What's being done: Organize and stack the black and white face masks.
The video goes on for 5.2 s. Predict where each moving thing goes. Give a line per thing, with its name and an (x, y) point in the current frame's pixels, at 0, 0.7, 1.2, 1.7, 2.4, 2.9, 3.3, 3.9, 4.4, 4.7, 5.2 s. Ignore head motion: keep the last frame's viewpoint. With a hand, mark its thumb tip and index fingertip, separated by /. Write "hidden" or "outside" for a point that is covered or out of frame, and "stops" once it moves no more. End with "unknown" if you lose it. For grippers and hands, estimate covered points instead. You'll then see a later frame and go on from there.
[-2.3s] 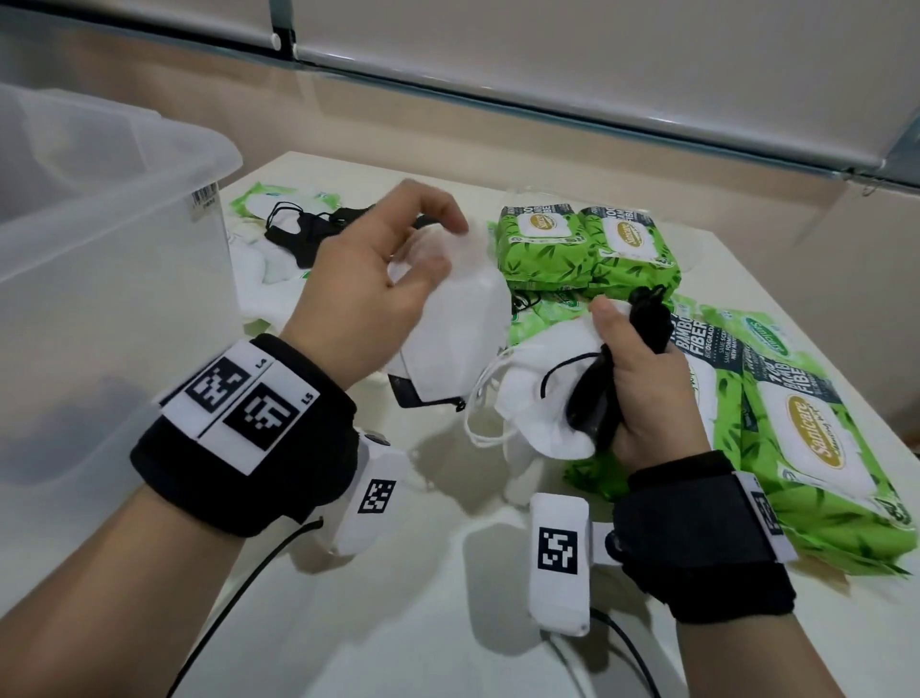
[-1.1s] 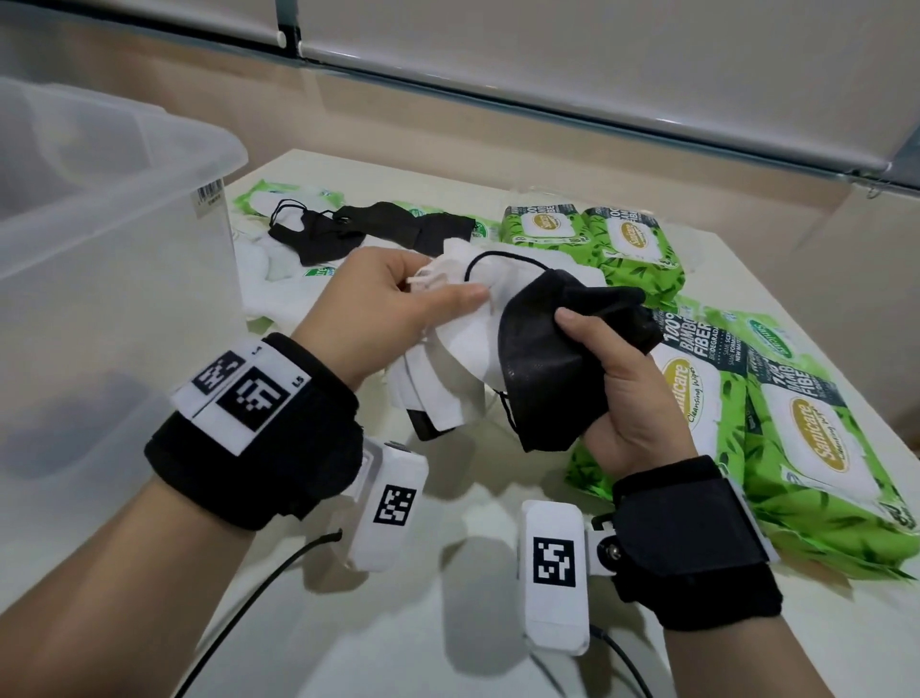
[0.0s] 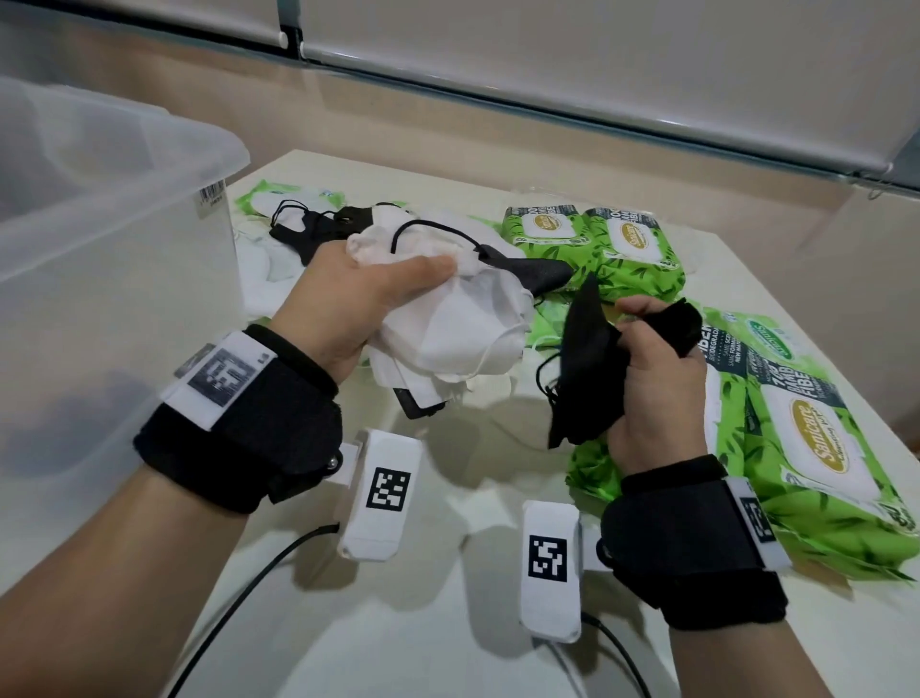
stack of mostly white face masks: (438, 317) (470, 335) (487, 308) (480, 311) (478, 316) (480, 315) (475, 339) (425, 309) (375, 290) (430, 318) (447, 327)
bunch of black face masks: (592, 367) (528, 429) (552, 402) (548, 414) (544, 416) (565, 409) (567, 410) (560, 409) (558, 405) (553, 411) (552, 410)
left hand: (454, 261)/(443, 263) (528, 336)/(503, 325) (507, 296)/(499, 253) (441, 249)/(457, 234) (488, 284)/(471, 290) (463, 265)/(446, 292) (470, 310)/(453, 306) (414, 254)/(397, 264) (311, 234)/(359, 237) (485, 245)/(477, 258) (467, 250)/(446, 274)
right hand: (609, 327)/(621, 307) (476, 383)/(494, 310) (529, 325)/(535, 330) (516, 340)/(532, 348) (512, 345)/(516, 350) (545, 339)/(554, 353) (536, 307)/(512, 316) (542, 328)/(542, 337) (541, 339)/(533, 344) (530, 355)/(530, 365) (524, 348)/(538, 362)

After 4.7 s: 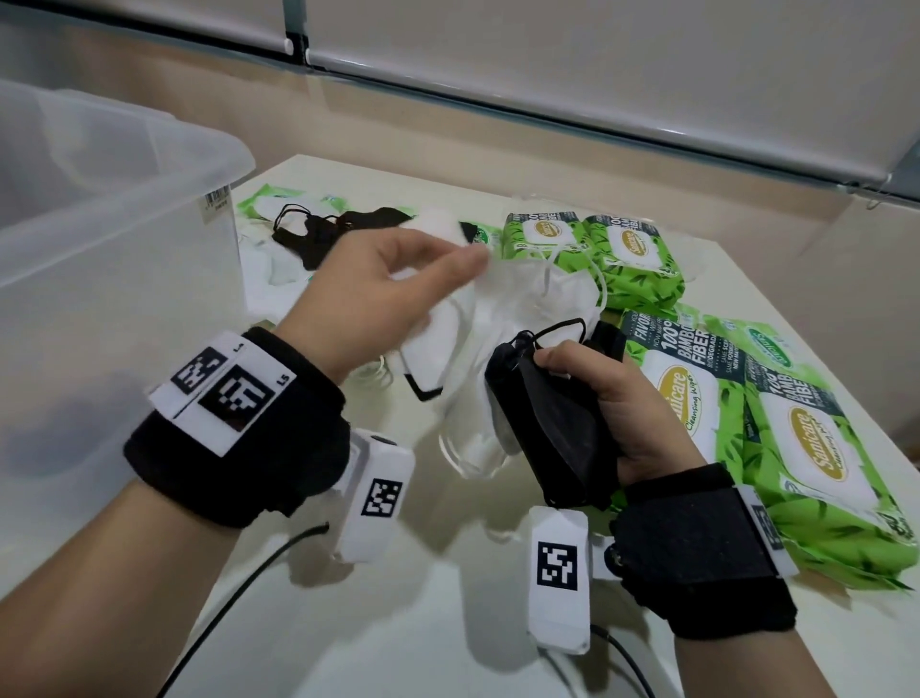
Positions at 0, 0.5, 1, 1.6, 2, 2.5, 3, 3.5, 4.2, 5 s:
stack of mostly white face masks: (431, 324) (449, 333) (402, 280) (453, 369) (450, 355) (439, 348) (417, 304) (445, 339) (468, 364) (405, 301)
bunch of black face masks: (553, 417) (552, 416) (589, 374) (549, 398) (573, 419) (564, 427) (575, 416) (530, 450) (533, 453) (545, 430)
white face mask: hidden hidden hidden hidden (496, 398) (468, 389) (439, 398) (439, 427) stops
left hand: (487, 251)/(478, 265) (469, 257)/(448, 280) (373, 209)/(366, 227) (494, 315)/(485, 315) (486, 305)/(471, 301) (470, 298)/(465, 293) (425, 270)/(443, 266) (469, 307)/(485, 298) (509, 331)/(524, 321) (405, 246)/(427, 235)
right hand: (530, 361)/(531, 371) (524, 354)/(539, 368) (616, 319)/(624, 331) (569, 321)/(569, 323) (525, 325)/(545, 341) (518, 350)/(545, 370) (542, 329)/(557, 353) (489, 393)/(487, 358) (486, 394)/(493, 395) (524, 362)/(536, 367)

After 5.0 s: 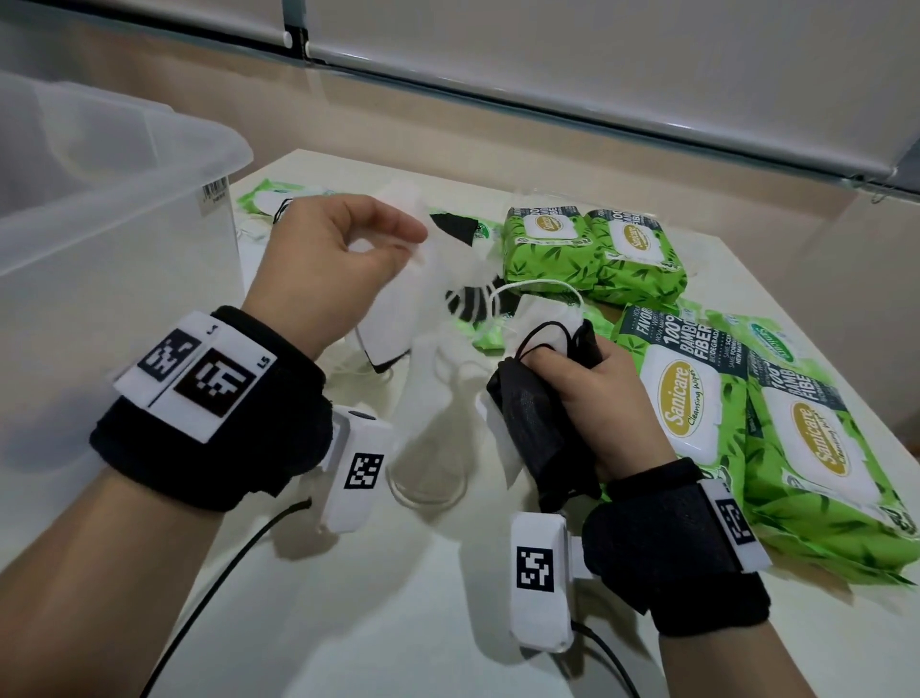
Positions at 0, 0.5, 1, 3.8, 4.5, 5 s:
stack of mostly white face masks: (405, 295) hidden hidden (361, 244) (448, 336) (451, 324)
bunch of black face masks: (546, 425) (557, 404) (564, 396) (646, 355) (618, 352) (562, 371)
left hand: (405, 240)/(427, 228) (467, 396)/(466, 373) (492, 449)/(472, 409) (404, 208)/(396, 179) (497, 272)/(475, 286) (518, 256)/(506, 255)
right hand: (525, 357)/(537, 361) (554, 332)/(557, 330) (562, 327)/(570, 329) (592, 274)/(601, 311) (567, 259)/(546, 275) (486, 292)/(495, 280)

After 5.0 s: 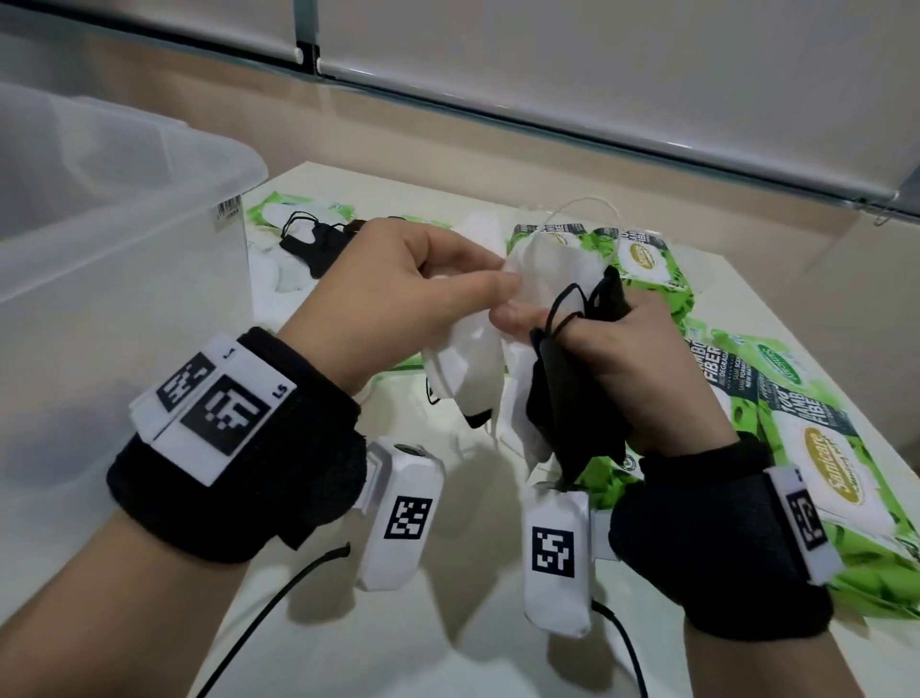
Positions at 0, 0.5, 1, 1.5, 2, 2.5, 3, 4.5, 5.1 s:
stack of mostly white face masks: (463, 345) (463, 346) (464, 330) (420, 382) (449, 366) (444, 251) (444, 332) (430, 315) (422, 342)
bunch of black face masks: (575, 396) (587, 396) (585, 395) (624, 417) (611, 404) (582, 327) (560, 347) (539, 345) (541, 353)
left hand: (533, 278)/(519, 277) (528, 305)/(536, 281) (510, 315)/(503, 224) (464, 363)/(460, 352) (525, 325)/(485, 321) (421, 199)/(459, 180) (517, 279)/(502, 264) (502, 262)/(480, 268) (516, 298)/(496, 276)
right hand: (499, 314)/(508, 302) (524, 304)/(515, 304) (522, 307)/(513, 299) (517, 364)/(566, 391) (536, 331)/(521, 326) (602, 251)/(572, 260) (556, 285)/(539, 277) (537, 305)/(516, 293) (537, 286)/(524, 299)

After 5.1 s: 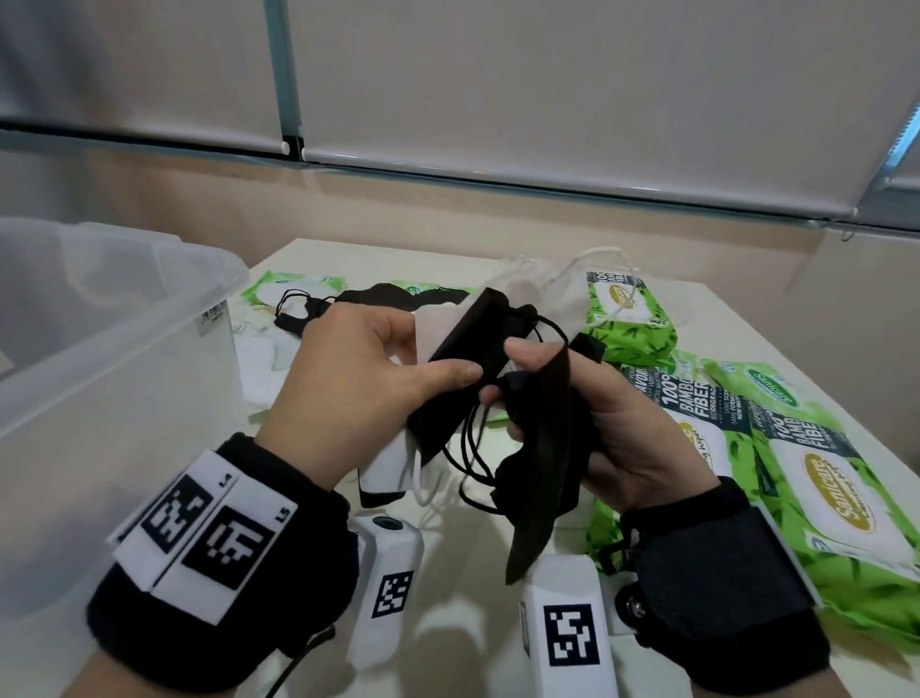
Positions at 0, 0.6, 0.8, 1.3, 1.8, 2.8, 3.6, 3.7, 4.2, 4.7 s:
stack of mostly white face masks: (410, 417) (470, 333) (444, 343) (404, 381) (430, 402) (458, 380) (422, 367) (428, 371) (398, 357) (378, 351)
bunch of black face masks: (525, 417) (484, 453) (491, 453) (542, 436) (517, 501) (522, 486) (529, 484) (525, 484) (526, 469) (549, 462)
left hand: (494, 367)/(474, 347) (500, 344)/(470, 387) (459, 323)/(445, 342) (421, 332)/(404, 349) (455, 359)/(436, 368) (486, 337)/(466, 329) (425, 324)/(401, 324) (435, 329)/(416, 319) (414, 302)/(387, 315) (358, 296)/(352, 307)
right hand: (512, 354)/(501, 367) (512, 360)/(504, 343) (526, 361)/(538, 365) (613, 308)/(612, 295) (454, 388)/(461, 359) (506, 361)/(517, 344) (521, 353)/(530, 324) (523, 352)/(527, 334) (536, 317)/(565, 342) (584, 323)/(621, 347)

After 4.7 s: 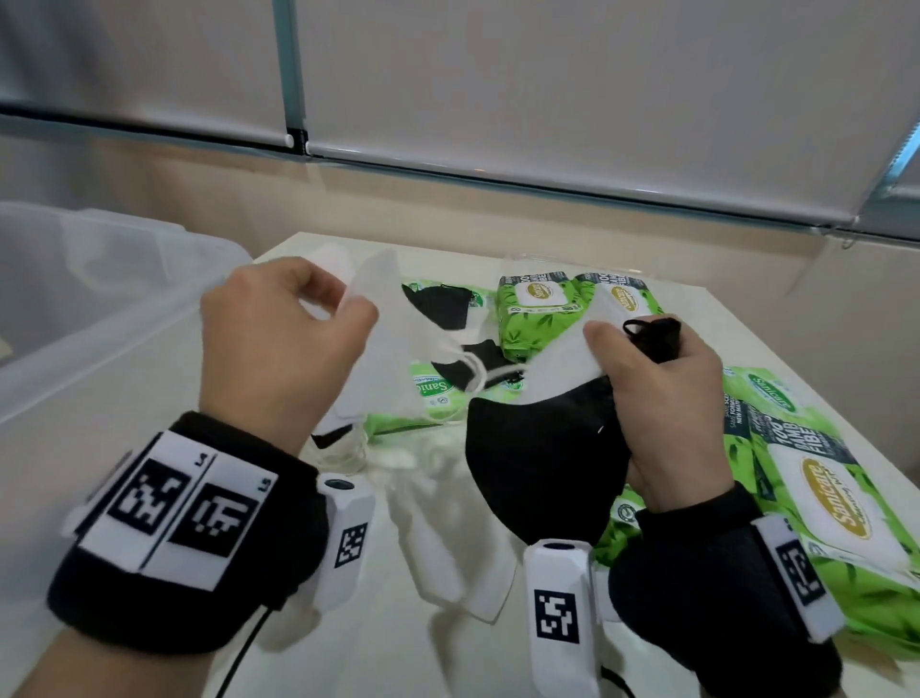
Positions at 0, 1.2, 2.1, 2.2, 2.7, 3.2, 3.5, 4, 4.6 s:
stack of mostly white face masks: (381, 345) (448, 404) (466, 397) (467, 402) (456, 398) (455, 405) (460, 417) (421, 341) (442, 458)
bunch of black face masks: (549, 461) (535, 490) (527, 490) (528, 490) (540, 494) (547, 502) (537, 503) (533, 446) (539, 395)
left hand: (362, 290)/(356, 301) (468, 357)/(452, 365) (485, 340)/(486, 340) (512, 363)/(487, 355) (464, 356)/(455, 359) (454, 345)/(457, 346) (471, 343)/(483, 347) (402, 311)/(410, 284) (498, 382)/(500, 385)
right hand: (587, 323)/(623, 348) (516, 357)/(487, 347) (531, 335)/(531, 337) (530, 335)/(528, 340) (524, 353)/(521, 370) (508, 370)/(515, 381) (494, 364)/(484, 361) (601, 292)/(604, 308) (652, 280)/(636, 299)

